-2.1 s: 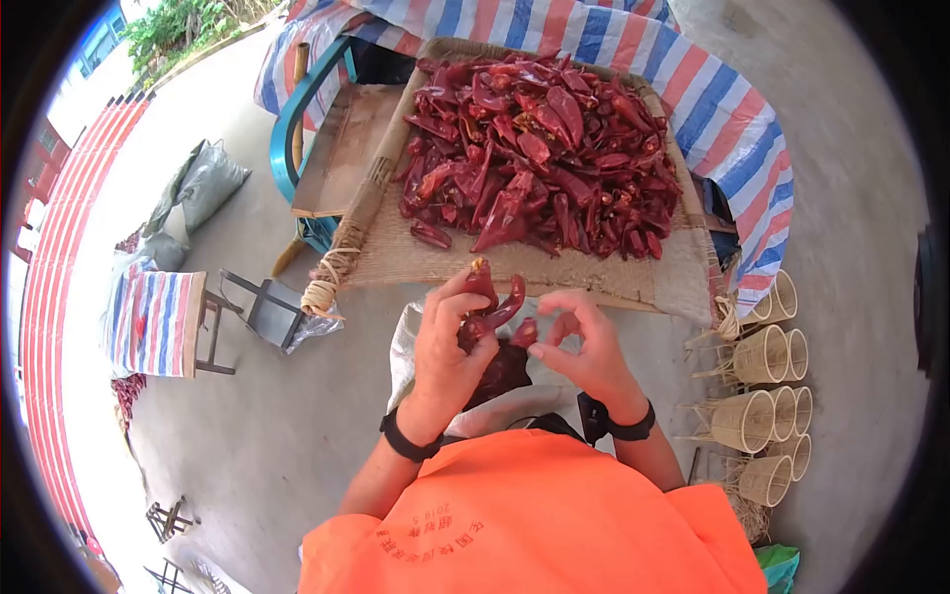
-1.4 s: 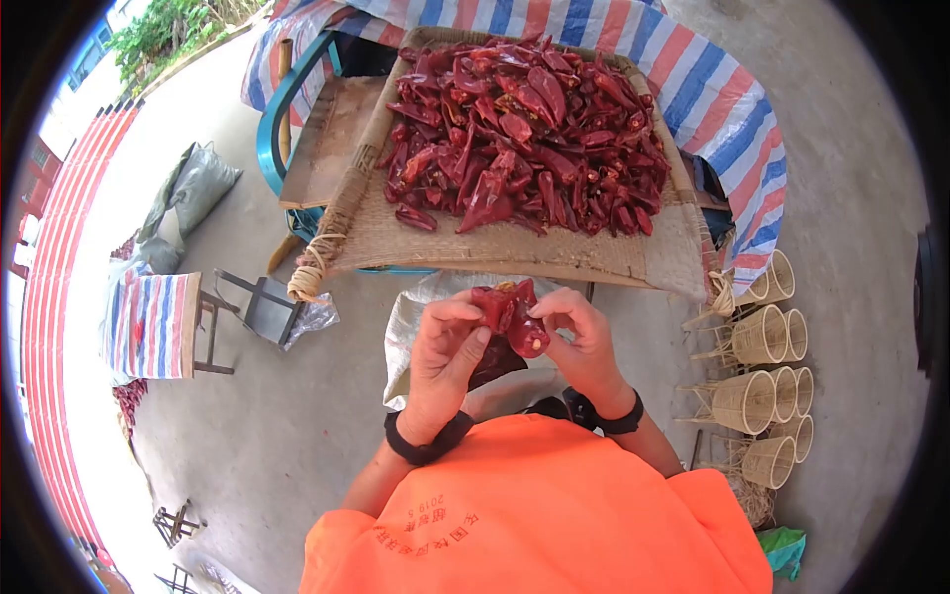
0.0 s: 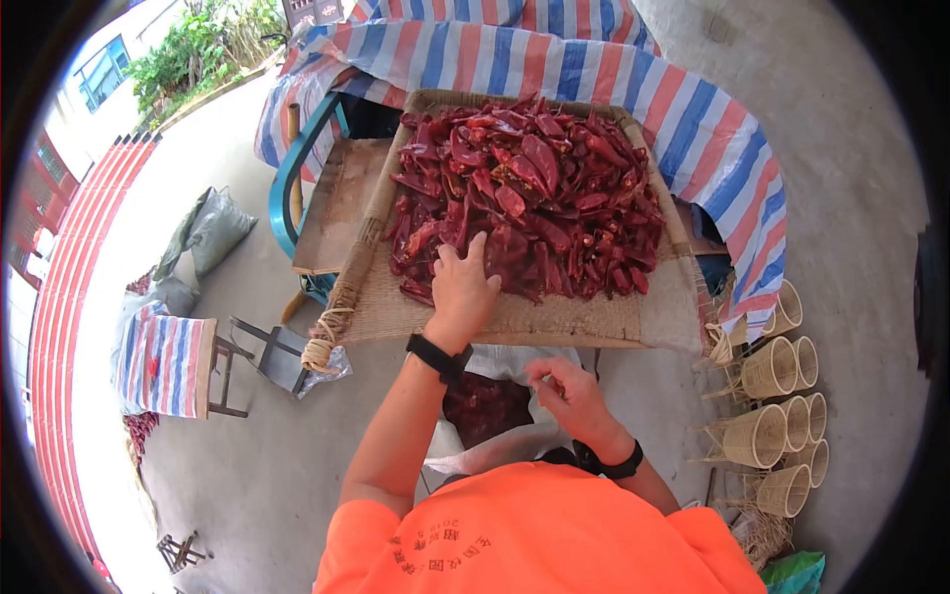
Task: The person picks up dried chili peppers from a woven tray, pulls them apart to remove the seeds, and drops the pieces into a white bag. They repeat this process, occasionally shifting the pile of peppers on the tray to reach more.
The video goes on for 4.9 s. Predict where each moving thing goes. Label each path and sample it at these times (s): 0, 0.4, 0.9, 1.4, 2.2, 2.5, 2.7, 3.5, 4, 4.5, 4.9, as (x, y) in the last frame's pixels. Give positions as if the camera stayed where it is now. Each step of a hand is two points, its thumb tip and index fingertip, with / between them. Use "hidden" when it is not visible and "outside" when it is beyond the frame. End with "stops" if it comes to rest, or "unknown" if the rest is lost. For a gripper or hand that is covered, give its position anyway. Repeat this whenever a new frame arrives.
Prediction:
handful of dried red chilies: hidden hidden (497, 280) (497, 303) (476, 350) (444, 359) (442, 360) (444, 388) (451, 390) (441, 385) (457, 399)
left hand: (495, 283)/(480, 236) (510, 291)/(496, 250) (493, 291)/(496, 263) (476, 325)/(494, 292) (474, 376)/(473, 345) (458, 372)/(449, 357) (454, 378)/(446, 364) (457, 398)/(455, 384) (468, 404)/(465, 394) (460, 402)/(462, 383) (470, 420)/(476, 397)
right hand: (538, 387)/(531, 372) (530, 392)/(522, 380) (541, 377)/(533, 367) (536, 310)/(537, 288) (552, 331)/(550, 317) (580, 347)/(580, 333) (549, 370)/(549, 351) (570, 358)/(568, 345) (506, 421)/(501, 390) (551, 369)/(542, 368) (537, 382)/(536, 371)

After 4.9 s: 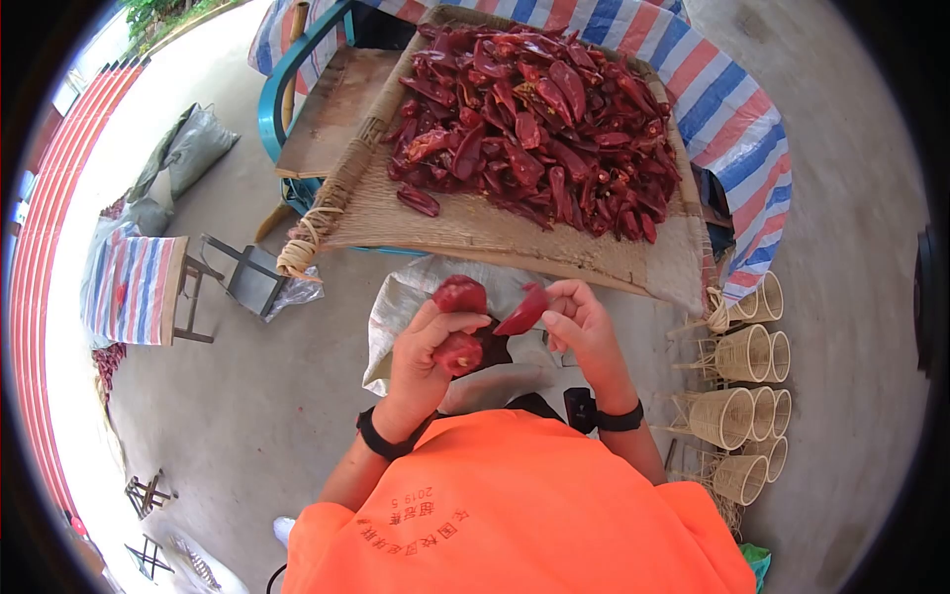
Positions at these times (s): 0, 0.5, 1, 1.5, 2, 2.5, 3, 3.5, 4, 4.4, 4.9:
handful of dried red chilies: (459, 321) (491, 357) (481, 353) hidden hidden hidden hidden hidden hidden hidden hidden
small bunch of dried red chilies: hidden hidden hidden hidden hidden (426, 160) (474, 201) (493, 241) (465, 246) (479, 254) (479, 274)
left hand: (470, 347)/(483, 320) (495, 363)/(511, 337) (476, 356)/(489, 337) (474, 256)/(465, 195) (460, 189)/(435, 144) (419, 163)/(417, 155) (464, 211)/(454, 196) (483, 253)/(483, 246) (467, 255)/(462, 252) (483, 271)/(477, 270) (492, 309)/(477, 303)
right hand: (548, 312)/(547, 299) (523, 333)/(525, 308) (539, 338)/(534, 308) (551, 331)/(546, 307) (551, 324)/(543, 306) (544, 305)/(537, 293) (536, 233)/(536, 203) (551, 234)/(533, 235) (580, 247)/(561, 246) (523, 278)/(516, 267) (580, 294)/(554, 285)

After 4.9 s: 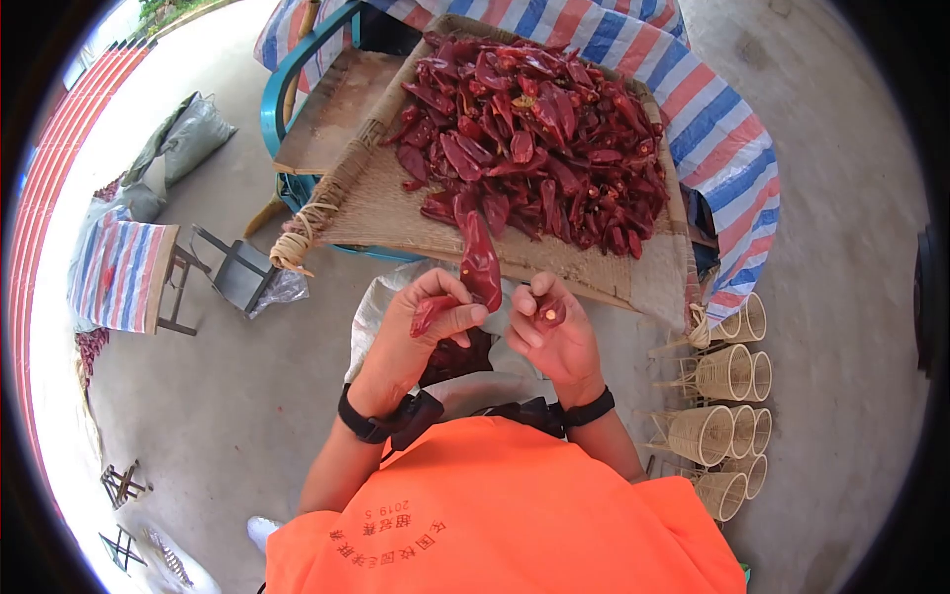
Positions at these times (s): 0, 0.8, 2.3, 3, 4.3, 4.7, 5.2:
small bunch of dried red chilies: (469, 276) (418, 310) hidden hidden hidden hidden hidden
pair of dried red chilies: (478, 208) (478, 208) (468, 202) (483, 273) hidden hidden hidden
pair of dried red chilies: hidden hidden hidden hidden (513, 168) (573, 149) (511, 294)
left hand: (480, 311)/(466, 305) (419, 286)/(457, 315) (463, 387)/(459, 363) (441, 379)/(441, 361) (443, 415)/(443, 413) stops
right hand: (566, 300)/(542, 290) (526, 285)/(508, 276) (474, 224)/(488, 205) (513, 291)/(508, 277) (529, 172)/(522, 147) (572, 153)/(558, 158) (508, 308)/(508, 291)

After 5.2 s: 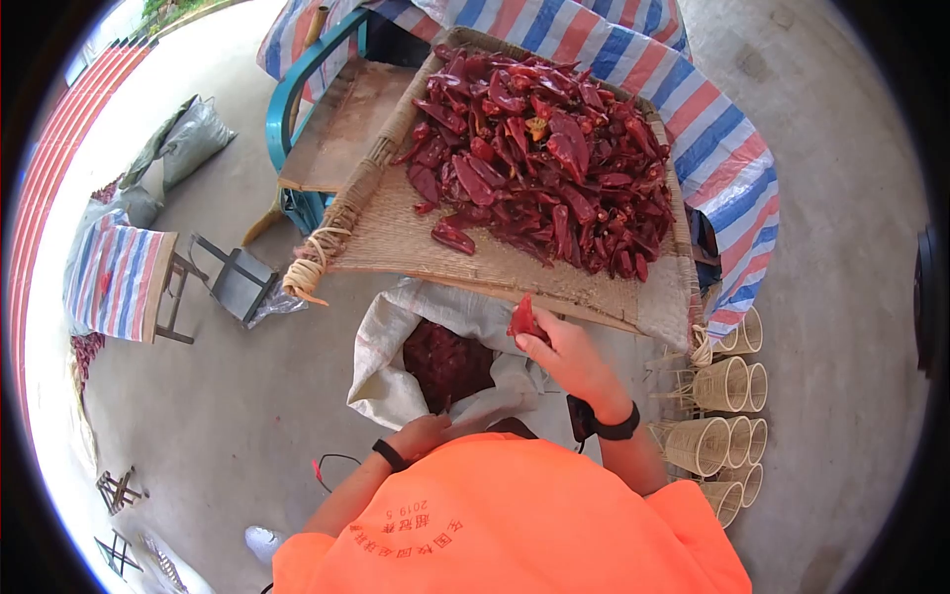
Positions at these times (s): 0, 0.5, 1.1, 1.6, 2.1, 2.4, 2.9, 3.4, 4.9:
pair of dried red chilies: (525, 322) (509, 352) hidden hidden hidden hidden hidden hidden hidden
bunch of long dried red chilies: hidden hidden hidden (588, 206) (588, 275) (513, 331) (510, 328) (499, 348) hidden
left hand: (448, 434)/(446, 432) (450, 435)/(448, 429) (452, 437)/(447, 431) (445, 437)/(442, 429) (469, 392)/(470, 364) (483, 342)/(483, 331) (456, 380)/(453, 357) (383, 400)/(377, 385) (365, 373)/(369, 337)
right hand: (523, 337)/(523, 319) (508, 370)/(501, 341) (566, 231)/(569, 187) (584, 204)/(585, 199) (614, 254)/(582, 241) (534, 304)/(500, 297) (505, 356)/(498, 326) (496, 378)/(486, 350) (567, 297)/(562, 295)

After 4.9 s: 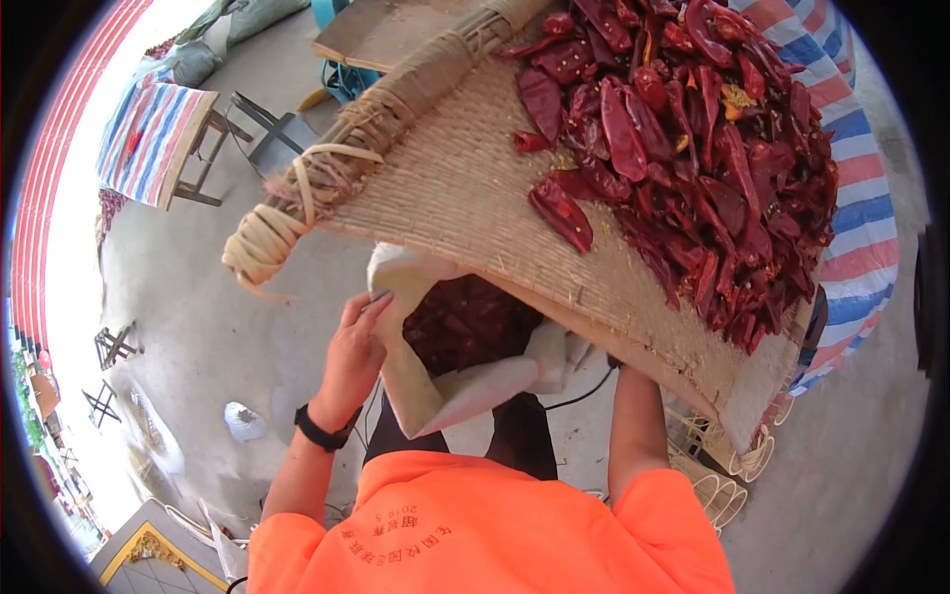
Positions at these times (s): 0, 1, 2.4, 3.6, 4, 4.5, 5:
white woven sack: (472, 336) (460, 338) (486, 353) (483, 336) (485, 339) (478, 331) (480, 414)
few dried red chilies: hidden hidden hidden hidden hidden (770, 187) (688, 464)
left hand: (372, 341)/(390, 297) (383, 366)/(416, 322) (409, 340)/(439, 294) (433, 400)/(449, 389) (436, 426)/(451, 414) (432, 419)/(436, 402) (579, 487)/(620, 422)
right hand: (647, 299)/(642, 292) (441, 301)/(449, 290) (532, 400)/(535, 394) (566, 467)/(555, 446) (769, 293)/(831, 224) (781, 204)/(796, 182) (726, 447)/(691, 389)

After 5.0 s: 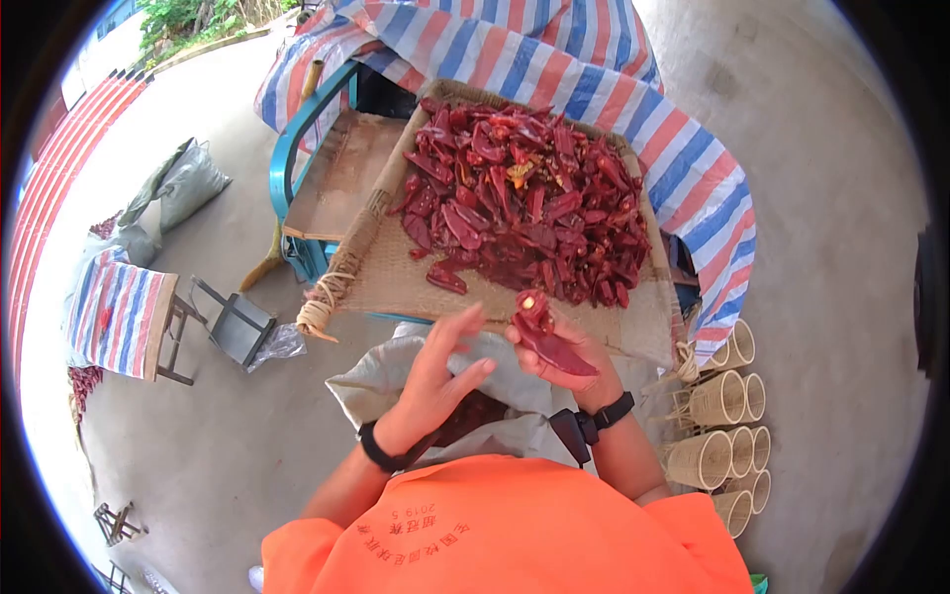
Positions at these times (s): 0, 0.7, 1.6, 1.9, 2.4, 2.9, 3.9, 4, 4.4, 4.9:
white woven sack: (445, 398) (445, 398) (437, 405) (431, 406) (435, 406) (442, 408) (414, 401) stops
few dried red chilies: (546, 336) (514, 385) hidden hidden hidden hidden hidden hidden hidden hidden
large handful of dried red chilies: hidden hidden hidden hidden hidden hidden (558, 226) (560, 230) (573, 225) (516, 358)
left hand: (489, 361)/(486, 322) (448, 403)/(449, 380) (450, 477)/(454, 485) (449, 480)/(452, 489) (441, 481)/(446, 487) (452, 480)/(451, 479) (430, 449)/(434, 428) (440, 436)/(445, 414) (472, 378)/(479, 364) (481, 394)/(481, 380)
right hand: (552, 312)/(520, 304) (513, 368)/(494, 353) (460, 280)/(453, 261) (465, 296)/(453, 278) (459, 315)/(465, 300) (526, 274)/(524, 229) (560, 220)/(557, 206) (560, 223)/(561, 212) (584, 239)/(580, 212) (538, 369)/(521, 335)

